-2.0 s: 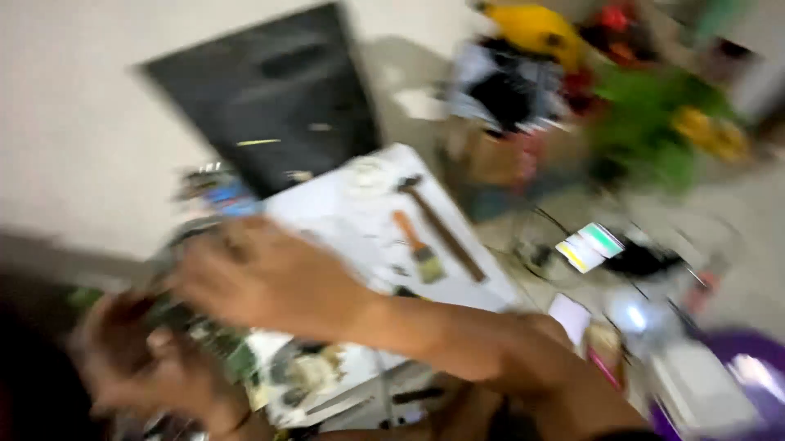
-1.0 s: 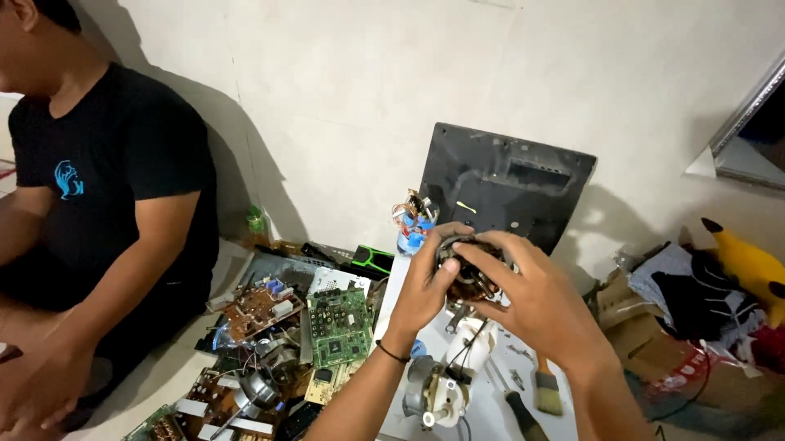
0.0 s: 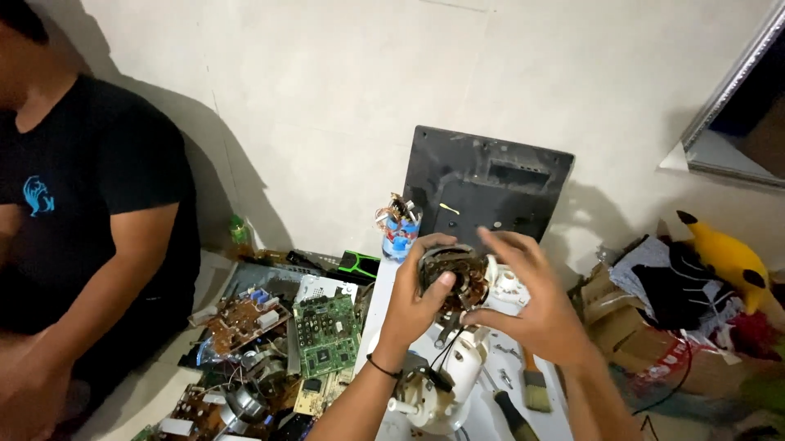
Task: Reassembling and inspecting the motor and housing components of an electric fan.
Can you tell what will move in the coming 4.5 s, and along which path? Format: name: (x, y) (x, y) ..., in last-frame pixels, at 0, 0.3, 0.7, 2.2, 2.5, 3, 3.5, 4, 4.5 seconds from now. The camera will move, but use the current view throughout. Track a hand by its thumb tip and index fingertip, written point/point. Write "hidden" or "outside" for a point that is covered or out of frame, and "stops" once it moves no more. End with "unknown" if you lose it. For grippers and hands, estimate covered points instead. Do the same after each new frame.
metal motor cover with plastic gearbox: (424, 398) (424, 398) (424, 398) (555, 366) (531, 354) (523, 328) (543, 338) (555, 315) (560, 309)
left hand: (453, 275)/(452, 244) (454, 274)/(454, 242) (454, 277)/(454, 246) (450, 287)/(447, 253) (446, 288)/(441, 269) (433, 290)/(428, 281) (427, 288)/(435, 279) stops
right hand: (462, 328)/(477, 235) (468, 325)/(495, 289) (414, 430)/(441, 391) (557, 330)/(524, 304) (512, 302)/(496, 313) (508, 281)/(495, 285) (517, 275)/(496, 282) (503, 274)/(476, 260) (496, 263)/(468, 250)

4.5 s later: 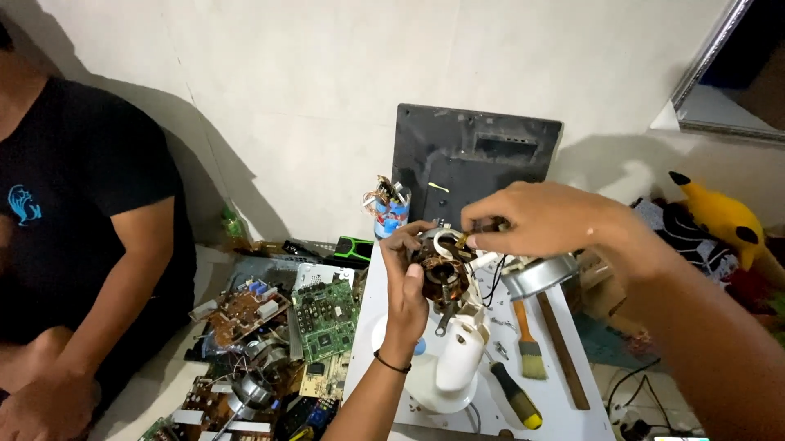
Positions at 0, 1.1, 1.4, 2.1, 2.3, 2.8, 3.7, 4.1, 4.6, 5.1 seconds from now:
fan motor with copper windings: (440, 262) (446, 265) (445, 264) (450, 264) (450, 267) (446, 266) (449, 261) (447, 264) (448, 267) (459, 263)
metal motor cover with plastic gearbox: (537, 272) (557, 283) (548, 279) (550, 311) (552, 326) (565, 361) (565, 350) (551, 354) (564, 350) (561, 344)
left hand: (411, 263)/(420, 252) (412, 256)/(421, 250) (411, 257)/(422, 252) (412, 256)/(426, 249) (420, 256)/(431, 249) (415, 256)/(434, 247) (414, 237)/(440, 225) (409, 247)/(436, 229) (410, 243)/(437, 227) (422, 251)/(440, 224)
right hand: (477, 233)/(452, 223) (502, 245)/(504, 250) (496, 238)/(469, 232) (522, 263)/(487, 232) (522, 267)/(505, 270) (543, 302)/(512, 276) (546, 326)/(512, 314) (525, 320)/(498, 297) (528, 320)/(505, 245) (521, 299)/(492, 239)

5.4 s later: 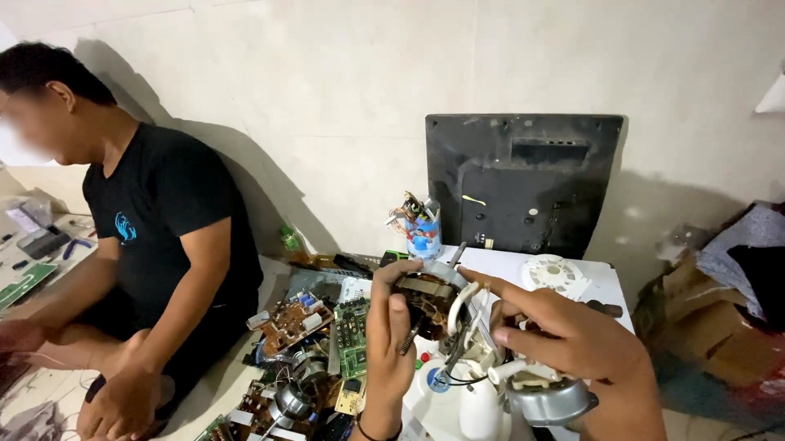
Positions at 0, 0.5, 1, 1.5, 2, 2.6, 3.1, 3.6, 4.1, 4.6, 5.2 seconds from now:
fan motor with copper windings: (430, 298) (431, 300) (430, 302) (435, 300) (446, 306) (429, 301) (419, 302) (403, 307) (408, 309) (415, 310) (416, 311)
metal motor cover with plastic gearbox: (547, 392) (550, 391) (545, 382) (555, 346) (551, 402) (527, 416) outside outside outside outside outside
left hand: (396, 292)/(419, 266) (413, 296)/(411, 274) (404, 299)/(408, 271) (405, 298)/(409, 269) (423, 310)/(440, 286) (406, 303)/(420, 277) (411, 310)/(414, 280) (390, 331)/(391, 288) (391, 320)/(401, 291) (399, 326)/(407, 292) (414, 351)/(412, 293)
right hand: (504, 335)/(464, 278) (508, 332)/(475, 274) (515, 314)/(482, 272) (541, 277)/(503, 264) (528, 345)/(486, 295) (510, 358)/(476, 318) (480, 379)/(452, 335) (481, 387)/(446, 337) (484, 387)/(459, 372) (493, 430)/(455, 420) outside

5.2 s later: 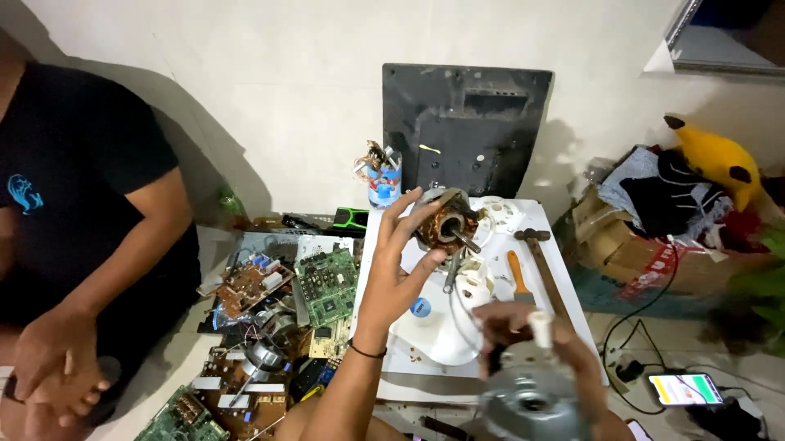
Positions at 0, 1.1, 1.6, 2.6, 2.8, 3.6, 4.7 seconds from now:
metal motor cover with plastic gearbox: (531, 396) (527, 287) (521, 297) (501, 285) (502, 294) (521, 303) (546, 302)
left hand: (448, 252)/(439, 206) (443, 239)/(446, 207) (424, 246)/(431, 214) (414, 233)/(427, 211) (418, 229)/(427, 208) (444, 272)/(448, 189) (422, 257)/(457, 191)
right hand: (550, 330)/(513, 330) (517, 240)/(475, 218) (507, 243)/(475, 240) (483, 236)/(478, 263) (478, 243)/(474, 271) (490, 253)/(473, 240) (518, 252)/(495, 238)

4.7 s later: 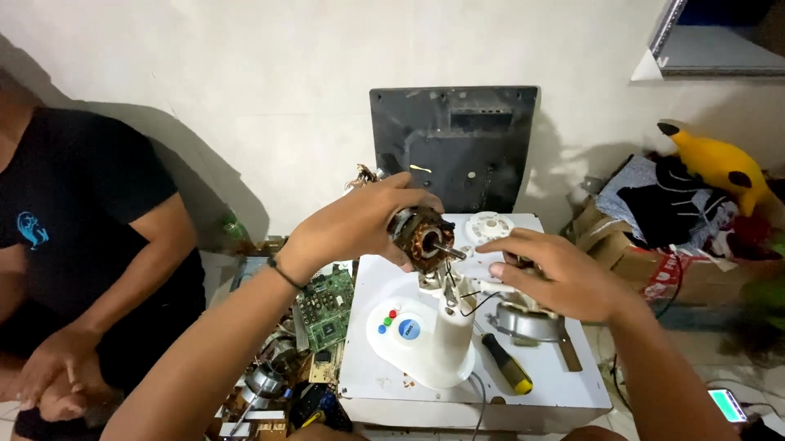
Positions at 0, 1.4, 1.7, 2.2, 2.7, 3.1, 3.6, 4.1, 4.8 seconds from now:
metal motor cover with plastic gearbox: (530, 316) (440, 416) (440, 421) (481, 381) (490, 376) (498, 374) (500, 364) (497, 359) (490, 356)
left hand: (402, 276)/(434, 209) (396, 240)/(417, 221) (395, 235)/(416, 216) (395, 234)/(416, 217) (396, 236)/(415, 218) (392, 239)/(411, 219) (386, 248)/(395, 216) (387, 264)/(374, 223) (398, 323)/(381, 278)
right hand: (498, 267)/(477, 254) (473, 364)/(427, 366) outside/(432, 368) (494, 428)/(483, 359) (498, 427)/(502, 342) (500, 431)/(503, 324) (533, 374)/(505, 317) (522, 336)/(476, 307) (523, 358)/(491, 306)

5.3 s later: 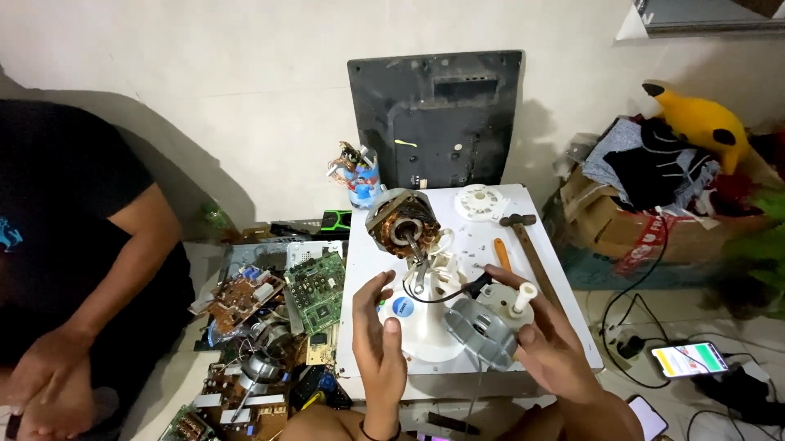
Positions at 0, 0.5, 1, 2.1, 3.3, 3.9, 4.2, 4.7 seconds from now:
metal motor cover with plastic gearbox: (489, 323) (499, 320) (478, 316) (473, 316) (478, 303) (445, 293) (430, 295) (423, 296)
left hand: (394, 315)/(386, 275) (429, 338)/(417, 302) (483, 366)/(436, 293) outside/(399, 430) (408, 285)/(390, 250) (448, 330)/(408, 272) (424, 323)/(388, 266) (417, 321)/(383, 265)
right hand: (526, 328)/(490, 274) (503, 354)/(507, 262) (483, 350)/(487, 266) (472, 381)/(469, 294) (481, 337)/(501, 266) (489, 297)/(469, 252) (488, 291)/(458, 254) (481, 287)/(457, 258)

